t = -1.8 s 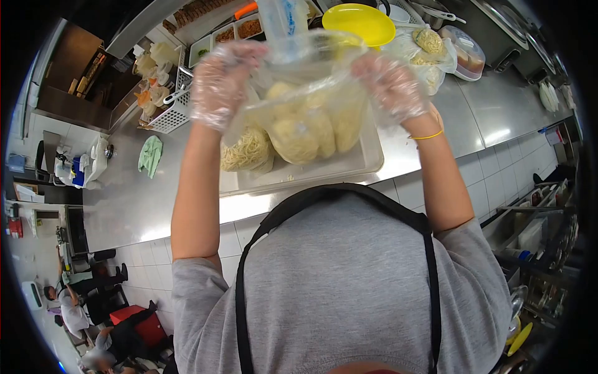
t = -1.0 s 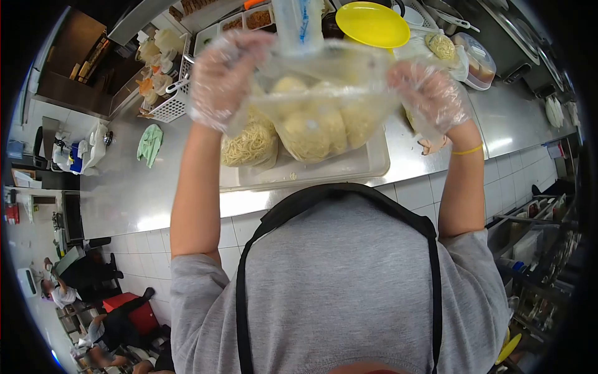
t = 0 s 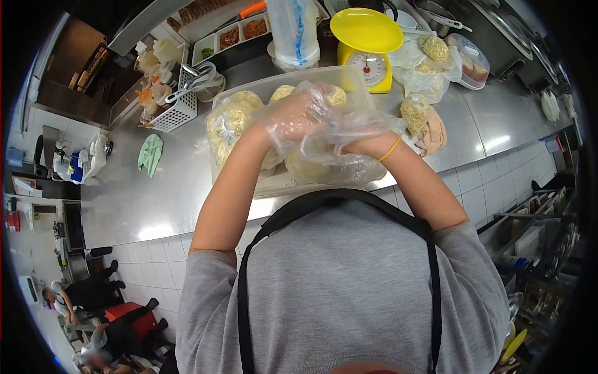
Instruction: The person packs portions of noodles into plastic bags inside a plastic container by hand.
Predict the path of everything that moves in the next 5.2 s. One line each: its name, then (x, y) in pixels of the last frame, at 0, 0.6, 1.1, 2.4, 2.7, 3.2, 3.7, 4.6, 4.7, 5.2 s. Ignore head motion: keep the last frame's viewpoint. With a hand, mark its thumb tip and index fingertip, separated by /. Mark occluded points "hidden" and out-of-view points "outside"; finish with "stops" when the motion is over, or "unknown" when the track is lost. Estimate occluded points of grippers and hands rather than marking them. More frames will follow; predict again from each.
large clear plastic bag of noodle portions: (329, 150) (324, 147) (320, 145) (336, 148) (341, 137) (340, 140) (329, 142) (311, 166) (315, 172) (336, 153)
small bagged noodle portion: (435, 48) (435, 48) (435, 48) (435, 48) (434, 47) (433, 46) (436, 35) (308, 116) (309, 120) hidden
left hand: (333, 124)/(332, 104) (306, 102)/(307, 105) (301, 120)/(298, 117) (310, 112)/(312, 101) (301, 119)/(302, 102) (305, 149)/(307, 124) (280, 158)/(285, 119) (304, 159)/(285, 95) (304, 155)/(289, 95) (328, 148)/(330, 131)
right hand: (327, 142)/(323, 128) (317, 131)/(310, 119) (311, 134)/(310, 126) (314, 155)/(313, 151) (419, 48)/(410, 38) (431, 45)/(435, 31) (441, 39)/(444, 32) (316, 137)/(317, 110) (311, 144)/(309, 118) (362, 157)/(366, 139)

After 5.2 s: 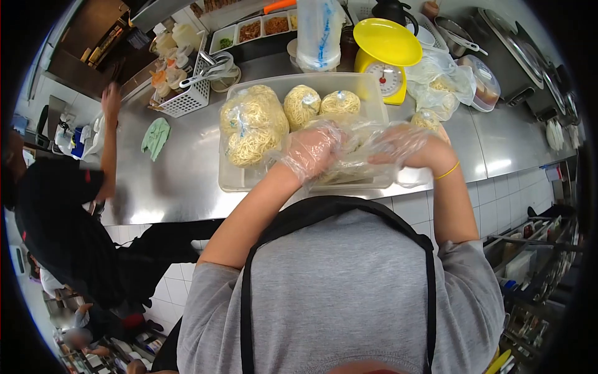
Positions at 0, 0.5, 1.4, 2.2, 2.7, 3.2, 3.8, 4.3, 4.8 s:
large clear plastic bag of noodle portions: (348, 157) (345, 150) (334, 164) (345, 156) (350, 152) (338, 153) (338, 150) (338, 152) (345, 156)
small bagged noodle portion: (340, 105) (337, 102) (348, 146) (347, 142) (346, 145) (345, 147) (345, 147) (345, 147) hidden
small bagged noodle portion: (302, 106) (302, 106) (302, 106) (302, 106) (302, 106) hidden hidden (322, 82) (350, 147)
left hand: (341, 152)/(344, 135) (332, 151)/(335, 133) (322, 151)/(321, 126) (345, 156)/(348, 126) (343, 160)/(350, 137) (337, 112)/(339, 105) (322, 113)/(318, 104) (315, 79)/(312, 61) (355, 117)/(348, 110)
right hand: (374, 164)/(378, 147) (337, 113)/(327, 95) (373, 130)/(370, 108) (373, 128)/(378, 111) (384, 123)/(384, 107) (386, 132)/(386, 111) (391, 136)/(394, 114) (399, 145)/(404, 118) (392, 133)/(393, 118)

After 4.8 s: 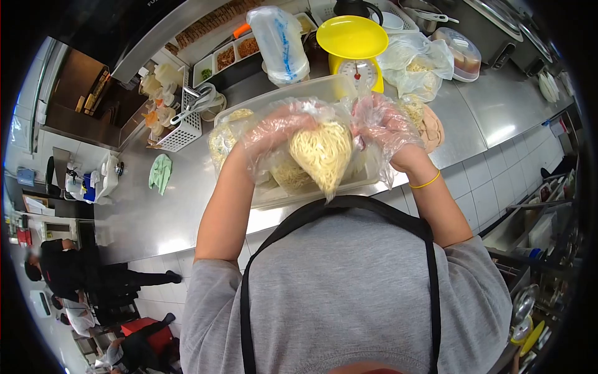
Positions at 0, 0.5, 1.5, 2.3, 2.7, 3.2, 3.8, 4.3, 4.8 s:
large clear plastic bag of noodle portions: (318, 161) (324, 158) (330, 158) (332, 155) (332, 153) (322, 161) (326, 158) (327, 158) (311, 162)
small bagged noodle portion: (321, 151) (331, 132) (343, 131) (345, 140) (348, 146) (333, 155) (350, 146) (350, 148) (329, 153)
left hand: (318, 122)/(316, 116) (316, 104)/(300, 98) (333, 150)/(327, 103) (337, 171)/(334, 141) (345, 161)/(339, 133) (313, 168)/(318, 151) (341, 168)/(339, 142) (327, 172)/(335, 164) (298, 155)/(304, 149)
right hand: (359, 128)/(357, 112) (357, 154)/(347, 112) (376, 156)/(374, 147) (347, 165)/(336, 132) (351, 166)/(341, 139) (342, 167)/(327, 150) (353, 161)/(351, 137) (353, 167)/(344, 133) (341, 174)/(326, 141)

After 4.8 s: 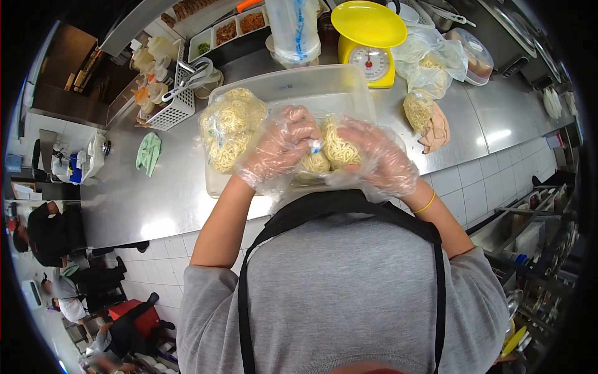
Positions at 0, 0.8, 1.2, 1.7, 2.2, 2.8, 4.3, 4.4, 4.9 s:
large clear plastic bag of noodle portions: (322, 154) (335, 154) (334, 151) (323, 146) (308, 150) (327, 128) (327, 133) (331, 133) (317, 137)
small bagged noodle portion: (341, 145) (351, 162) (353, 157) hidden hidden hidden hidden hidden hidden
left hand: (308, 145)/(315, 139) (335, 154)/(355, 134) (332, 164)/(355, 140) (336, 158)/(351, 141) (286, 165)/(290, 136) (292, 140)/(264, 144) (300, 138)/(290, 127) (303, 137)/(295, 126) (279, 137)/(271, 131)
right hand: (352, 169)/(341, 132) (368, 164)/(369, 149) (375, 131)/(373, 136) (366, 126)/(358, 121) (375, 118)/(374, 122) (422, 77)/(416, 77) (307, 150)/(298, 145) (304, 149)/(294, 143) (337, 149)/(332, 137)

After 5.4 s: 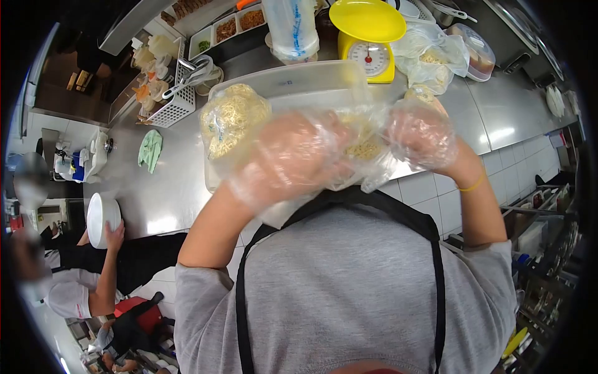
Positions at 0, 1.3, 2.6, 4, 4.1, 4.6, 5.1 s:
large clear plastic bag of noodle portions: (344, 145) (329, 139) (318, 145) (324, 149) (326, 151) (330, 153) (331, 156)
left hand: (347, 159)/(344, 139) (335, 146)/(337, 125) (263, 154)/(252, 150) (284, 100)/(297, 111) (301, 104)/(305, 112) (313, 136)/(306, 97) (310, 145)/(286, 85)
right hand: (399, 147)/(388, 137) (370, 130)/(358, 115) (407, 105)/(396, 80) (354, 74)/(335, 90) (333, 86)/(324, 91) (332, 125)/(316, 105) (327, 129)/(318, 120)

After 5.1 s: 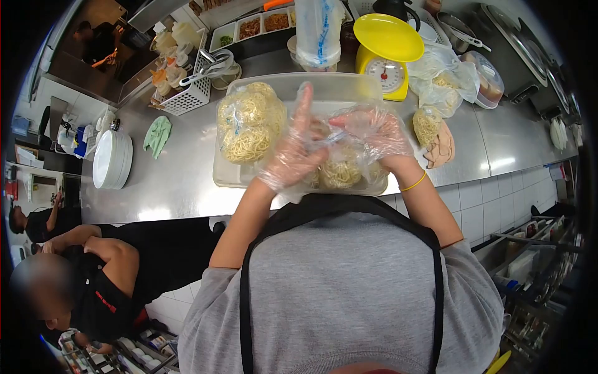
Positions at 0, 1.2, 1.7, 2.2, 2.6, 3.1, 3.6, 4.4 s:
large clear plastic bag of noodle portions: (344, 161) (349, 164) (340, 164) (329, 163) (315, 168) (323, 171) (325, 163) (332, 163)
left hand: (325, 148)/(310, 88) (334, 153)/(338, 115) (334, 155)/(337, 109) (324, 142)/(335, 117) (319, 147)/(334, 130) (325, 145)/(325, 137) (322, 139)/(318, 129) (331, 145)/(329, 131)
right hand: (343, 135)/(336, 126) (351, 139)/(347, 117) (353, 151)/(343, 136) (349, 150)/(340, 134) (347, 148)/(329, 137) (348, 150)/(335, 142) (366, 159)/(364, 146) (383, 153)/(392, 142)

